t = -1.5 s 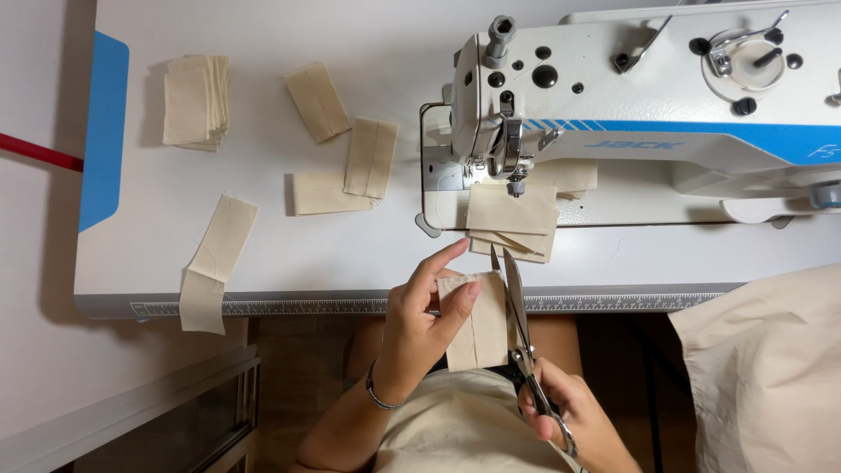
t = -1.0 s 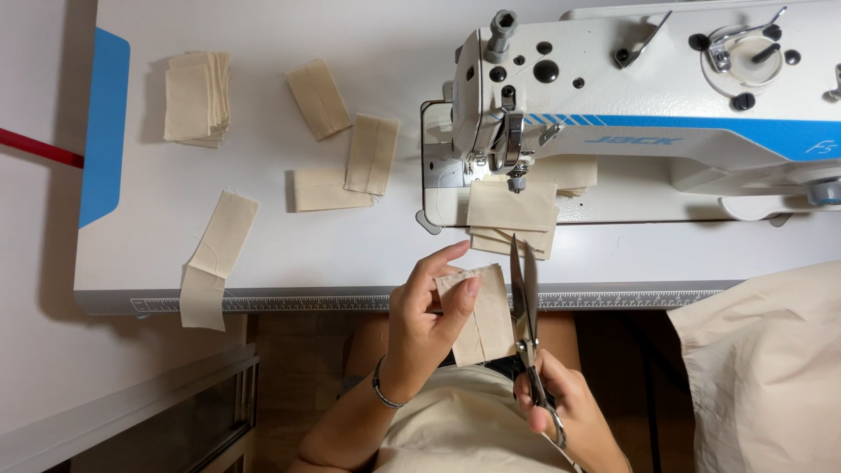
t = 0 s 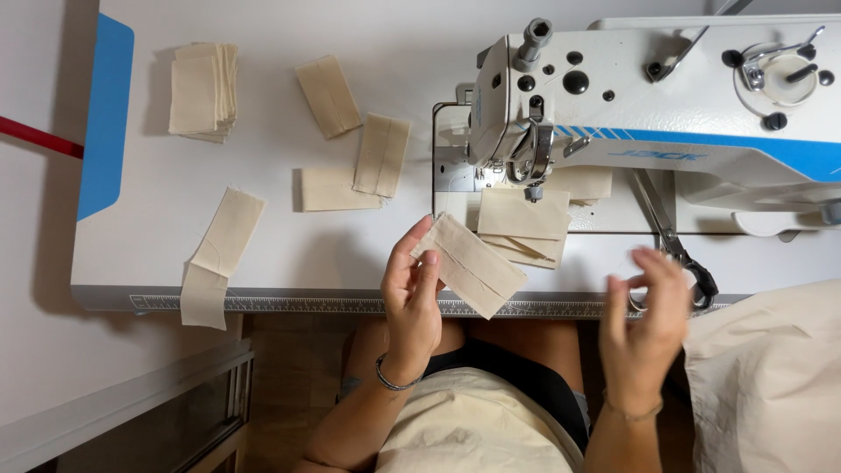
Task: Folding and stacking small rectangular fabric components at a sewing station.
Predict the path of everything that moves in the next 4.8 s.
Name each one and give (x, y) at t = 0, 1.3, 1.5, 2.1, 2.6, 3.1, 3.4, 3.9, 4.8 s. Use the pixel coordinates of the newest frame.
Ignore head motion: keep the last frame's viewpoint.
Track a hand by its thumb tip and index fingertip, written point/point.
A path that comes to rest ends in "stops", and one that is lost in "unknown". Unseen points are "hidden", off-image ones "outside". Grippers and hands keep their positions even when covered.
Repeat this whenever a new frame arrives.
cream stitched fabric rectangle: (469, 265) (477, 260) (479, 262) (486, 265) (499, 300) (507, 291) (504, 296) (483, 341) (511, 357)
left hand: (430, 254)/(425, 223) (476, 289)/(471, 248) (479, 288)/(475, 251) (487, 284)/(485, 252) (474, 272)/(480, 276) (487, 284)/(470, 259) (463, 273)/(474, 263) (458, 303)/(458, 340) (475, 340)/(484, 338)
right hand: (617, 274)/(636, 256) (488, 307)/(486, 270) (491, 311)/(489, 272) (498, 295)/(488, 260) (519, 295)/(514, 300) (547, 296)/(537, 311) (542, 301)/(537, 292) (531, 310)/(522, 331) (566, 353)/(556, 357)

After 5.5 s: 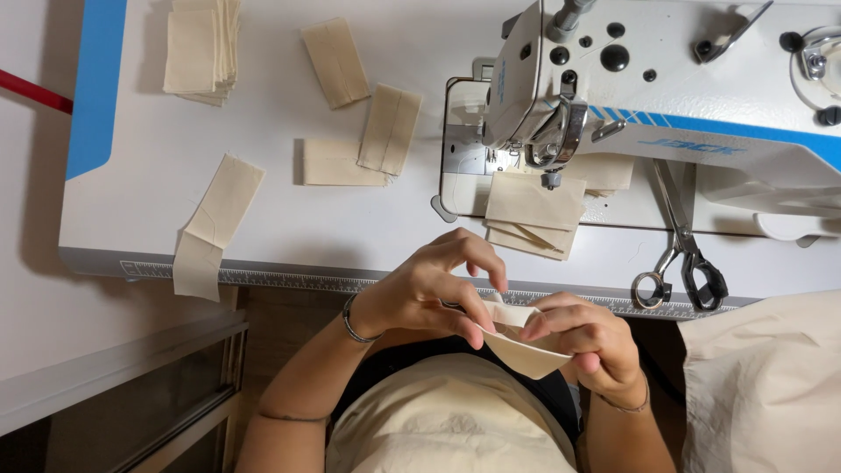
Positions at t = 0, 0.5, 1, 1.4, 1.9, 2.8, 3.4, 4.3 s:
cream stitched fabric rectangle: (523, 344) (509, 339) (495, 321) (502, 295) (506, 254) (532, 197) stops
cream stitched fabric rectangle: (390, 130) (390, 130) (390, 130) (390, 130) (390, 130) (390, 130) (407, 170) (491, 269)
left hand: (477, 344)/(486, 332) (475, 348)/(479, 339) (495, 332)/(448, 294) (504, 273)/(487, 266) (481, 236)/(469, 248) (392, 143)/(351, 121) (397, 176)/(383, 176) (481, 280)/(486, 277)
right hand: (590, 356)/(564, 357) (545, 370)/(541, 343) (515, 350)/(538, 340) (538, 289)/(554, 265) (546, 268)/(546, 246) (564, 241)/(583, 225) (522, 281)/(546, 243) (520, 275)/(571, 272)

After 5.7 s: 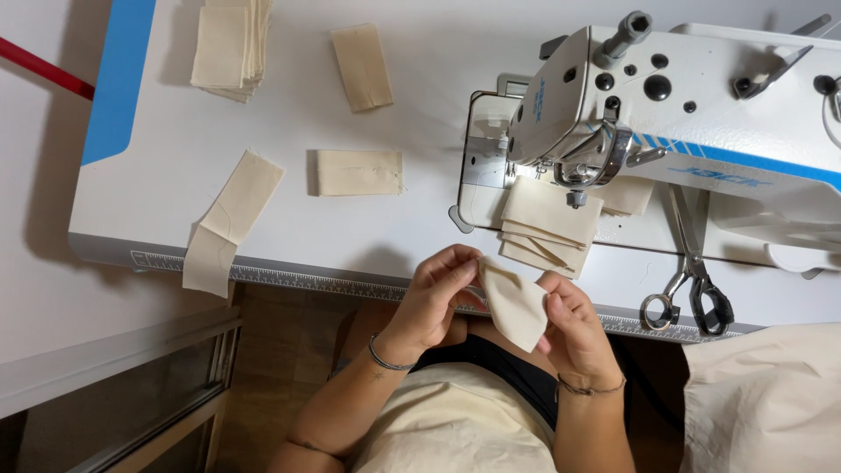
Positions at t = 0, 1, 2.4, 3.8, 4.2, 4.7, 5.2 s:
cream stitched fabric rectangle: (514, 304) (506, 291) (558, 210) stops
cream stitched fabric rectangle: (360, 172) (360, 172) (420, 225) (520, 278) (500, 252) (490, 236) (530, 262)
left hand: (475, 266)/(482, 262) (485, 274)/(481, 240) (419, 245)/(416, 232) (495, 261)/(493, 261) (481, 195)/(480, 193) (481, 183)/(483, 178) (508, 223)/(508, 211)
right hand: (551, 298)/(539, 312) (542, 290)/(573, 250) (463, 276)/(465, 248) (529, 263)/(522, 252) (522, 234)/(510, 230) (514, 232)/(501, 232) (551, 254)/(532, 245)

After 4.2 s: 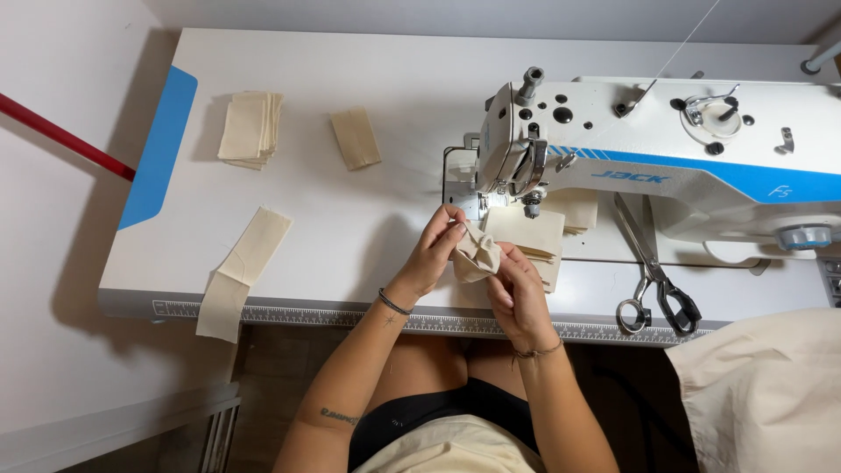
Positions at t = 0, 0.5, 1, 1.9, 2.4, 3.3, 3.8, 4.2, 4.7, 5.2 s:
cream stitched fabric rectangle: (476, 254) (467, 245) (497, 259) (462, 261) (493, 259) (466, 271) (501, 257) (478, 262) (489, 251) (484, 250)
cream stitched fabric rectangle: (355, 139) (355, 139) (355, 139) (355, 139) (355, 139) (355, 139) (355, 139) (355, 139) (355, 139) (392, 172)
left hand: (460, 223)/(460, 223) (458, 212)/(460, 209) (485, 242)/(485, 234) (465, 226)/(478, 213) (480, 239)/(478, 231) (458, 243)/(456, 261) (480, 259)/(473, 244) (467, 239)/(472, 207) (394, 169)/(399, 145) (418, 188)/(400, 191)
right hand: (498, 252)/(488, 250) (493, 254)/(483, 256) (524, 263)/(508, 260) (491, 268)/(499, 259) (518, 270)/(524, 262) (485, 286)/(490, 282) (526, 282)/(539, 303) (492, 303)/(507, 316) (505, 271)/(517, 245) (480, 296)/(503, 277)

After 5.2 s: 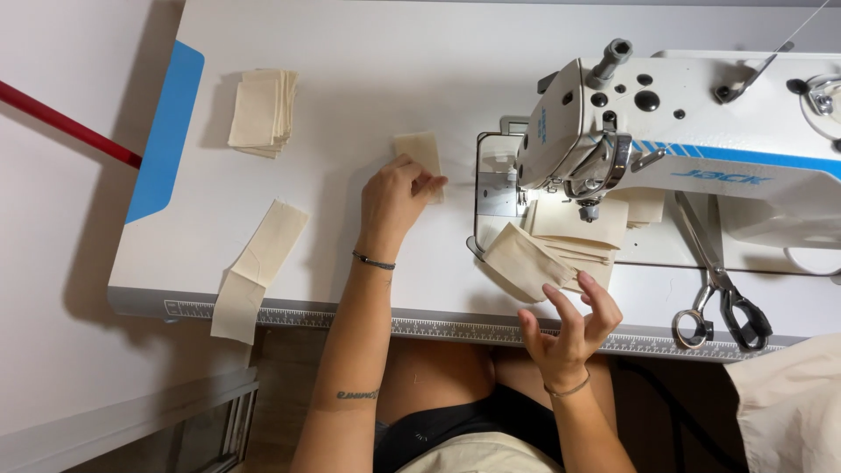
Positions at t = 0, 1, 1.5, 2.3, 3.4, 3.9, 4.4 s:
cream stitched fabric rectangle: (419, 163) (511, 326) (517, 318) (493, 288) (510, 322) (490, 331) (437, 265)
left hand: (449, 182)/(428, 185) (511, 351)/(481, 268) (512, 339)/(502, 275) (482, 308)/(464, 251) (473, 328)/(498, 299) (467, 337)/(466, 298) (423, 273)/(409, 245)
right hand: (521, 308)/(548, 287) (526, 295)/(530, 295) (533, 308)/(538, 306) (596, 348)/(575, 366) (534, 332)/(538, 320) (608, 302)/(604, 305) (631, 374)/(562, 383)

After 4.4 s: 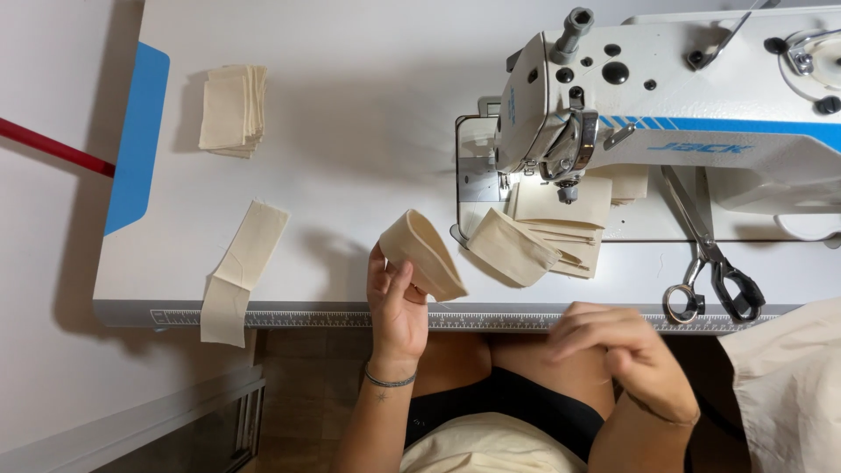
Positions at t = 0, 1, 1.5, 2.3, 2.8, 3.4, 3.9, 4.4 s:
cream stitched fabric rectangle: (422, 255) (513, 294) (502, 308) (502, 313) (500, 312) (503, 309) (513, 349) (519, 354)
left hand: (408, 264)/(393, 236) (484, 304)/(477, 302) (478, 302)/(476, 295) (479, 285)/(482, 275) (462, 268)/(470, 286) (461, 276)/(467, 295) (458, 302)/(464, 323) (487, 351)/(469, 337)
right hand: (614, 358)/(550, 368) (541, 293)/(556, 273) (520, 314)/(521, 308) (537, 299)/(527, 291) (550, 298)/(533, 271) (545, 289)/(534, 286) (573, 333)/(566, 311) (581, 324)/(576, 318)

